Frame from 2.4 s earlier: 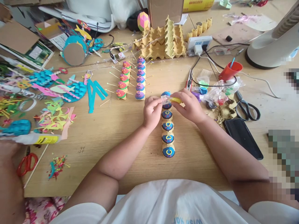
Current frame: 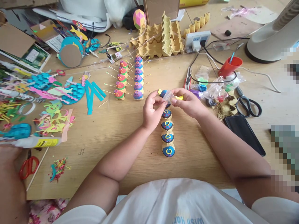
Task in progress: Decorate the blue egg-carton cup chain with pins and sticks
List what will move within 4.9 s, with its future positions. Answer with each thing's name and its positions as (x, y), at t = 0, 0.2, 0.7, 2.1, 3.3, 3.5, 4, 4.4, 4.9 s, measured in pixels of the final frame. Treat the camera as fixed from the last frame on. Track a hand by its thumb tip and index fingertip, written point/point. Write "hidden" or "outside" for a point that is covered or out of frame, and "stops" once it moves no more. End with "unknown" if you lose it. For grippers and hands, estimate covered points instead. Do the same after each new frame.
clear plastic bag of yellow clay: (174, 97) (176, 97) (175, 98) (177, 97) (176, 104) (180, 95) (176, 99) (175, 96) (173, 99)
small piece of yellow clay: (159, 91) (159, 90) (162, 94) (163, 103) hidden hidden (166, 100) (161, 99) (156, 97)
left hand: (167, 102)/(159, 90) (168, 103)/(159, 89) (167, 103)/(163, 93) (160, 97)/(162, 106) (166, 100)/(166, 104) (161, 97)/(162, 99) (171, 106)/(168, 98) (167, 103)/(163, 96) (163, 100)/(158, 95)
right hand: (171, 101)/(171, 95) (170, 99)/(171, 99) (170, 100)/(170, 99) (170, 109)/(169, 92) (165, 108)/(171, 103) (170, 98)/(174, 100) (170, 103)/(173, 107) (172, 101)/(168, 95) (168, 107)/(165, 97)

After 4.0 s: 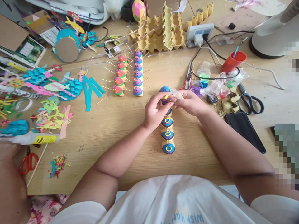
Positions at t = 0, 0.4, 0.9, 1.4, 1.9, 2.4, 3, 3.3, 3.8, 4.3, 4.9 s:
clear plastic bag of yellow clay: (177, 95) (176, 92) (173, 96) (173, 99) (172, 99) (170, 98) (182, 89) (181, 90) (175, 94) (172, 96) (173, 97)
small piece of yellow clay: (166, 96) (161, 95) (156, 93) (161, 97) (164, 98) hidden hidden hidden hidden (166, 97) (165, 96)
left hand: (172, 103)/(168, 94) (168, 99)/(163, 92) (164, 96)/(159, 91) (165, 98)/(165, 96) (165, 99)/(168, 99) (158, 96)/(165, 96) (151, 92)/(158, 94) (151, 92)/(158, 94) (161, 95)/(164, 95) (167, 98)/(164, 99) (166, 97)/(163, 100)
right hand: (171, 100)/(173, 104) (173, 97)/(169, 91) (169, 104)/(165, 94) (170, 104)/(163, 98) (170, 105)/(162, 101) (170, 102)/(164, 98) (183, 81)/(182, 88) (179, 87)/(177, 87) (171, 95)/(172, 96) (170, 95)/(170, 95) (172, 91)/(173, 93)

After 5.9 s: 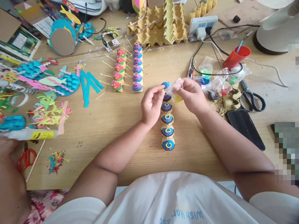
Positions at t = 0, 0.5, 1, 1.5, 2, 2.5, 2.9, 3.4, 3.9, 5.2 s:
clear plastic bag of yellow clay: (177, 92) (180, 88) (178, 90) (173, 95) (174, 96) (175, 94) (178, 90) (236, 66) hidden (234, 76)
small piece of yellow clay: (163, 90) hidden hidden hidden hidden hidden hidden hidden hidden (169, 99)
left hand: (163, 93)/(163, 88) (157, 88)/(159, 87) (164, 92)/(166, 88) (167, 92)/(166, 95) (168, 93)/(168, 94) (169, 93)/(168, 94) (160, 90)/(164, 84) (162, 89)/(161, 88) (152, 83)/(156, 88) (169, 100)/(171, 96)
right hand: (173, 88)/(174, 89) (181, 80)/(178, 83) (177, 83)/(176, 85) (170, 93)/(170, 91) (168, 96)/(169, 93) (174, 88)/(174, 93) (179, 78)/(178, 85) (250, 54)/(250, 56) (221, 52)/(220, 43) (169, 106)/(169, 109)

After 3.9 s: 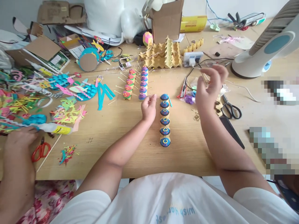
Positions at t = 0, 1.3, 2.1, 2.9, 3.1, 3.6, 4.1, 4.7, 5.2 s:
left hand: (155, 93)/(157, 98) (166, 103)/(168, 102) (166, 106)/(166, 103) (167, 105)/(166, 105) (165, 104)/(165, 101) (158, 101)/(160, 99) (157, 100)/(159, 99) (157, 100)/(160, 99) (168, 106)/(168, 105)
right hand: (199, 77)/(199, 72) (165, 107)/(166, 112) (170, 102)/(168, 107) (168, 103)/(166, 106) (167, 103)/(168, 105) (167, 101)/(168, 105) (176, 94)/(176, 106) (176, 91)/(175, 105) (170, 100)/(170, 112)

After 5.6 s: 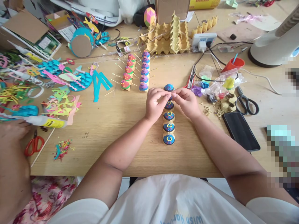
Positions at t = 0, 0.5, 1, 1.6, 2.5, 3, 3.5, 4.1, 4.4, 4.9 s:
small piece of yellow clay: (171, 93) (180, 89) (174, 93) stops
left hand: (170, 94)/(171, 93) (161, 90)/(164, 89) (173, 97)/(171, 89) (174, 98)/(172, 93) (170, 94)/(169, 97) (168, 92)/(167, 101) (159, 89)/(168, 96) (167, 92)/(167, 90) (172, 96)/(168, 86) (171, 94)/(170, 94)
right hand: (172, 94)/(172, 96) (184, 82)/(179, 98) (175, 90)/(173, 100) (176, 91)/(174, 104) (173, 94)/(173, 96) (175, 90)/(175, 103) (177, 88)/(175, 101) (173, 93)/(174, 92) (173, 95)/(174, 92) (172, 98)/(171, 90)

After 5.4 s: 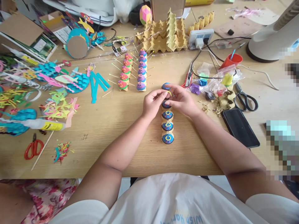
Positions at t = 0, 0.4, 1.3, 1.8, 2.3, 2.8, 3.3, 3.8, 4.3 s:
left hand: (168, 92)/(168, 93) (168, 92)/(170, 94) (171, 96)/(170, 90) (171, 96)/(170, 95) (172, 97)/(171, 96) (171, 95)/(169, 96) (171, 95)/(169, 97) (169, 93)/(169, 99) (167, 92)/(167, 98)
right hand: (165, 105)/(164, 87) (167, 97)/(165, 95) (174, 89)/(175, 96) (172, 92)/(175, 99) (172, 91)/(177, 100) (175, 89)/(174, 98) (172, 94)/(173, 97) (171, 91)/(172, 102) (172, 89)/(171, 101)

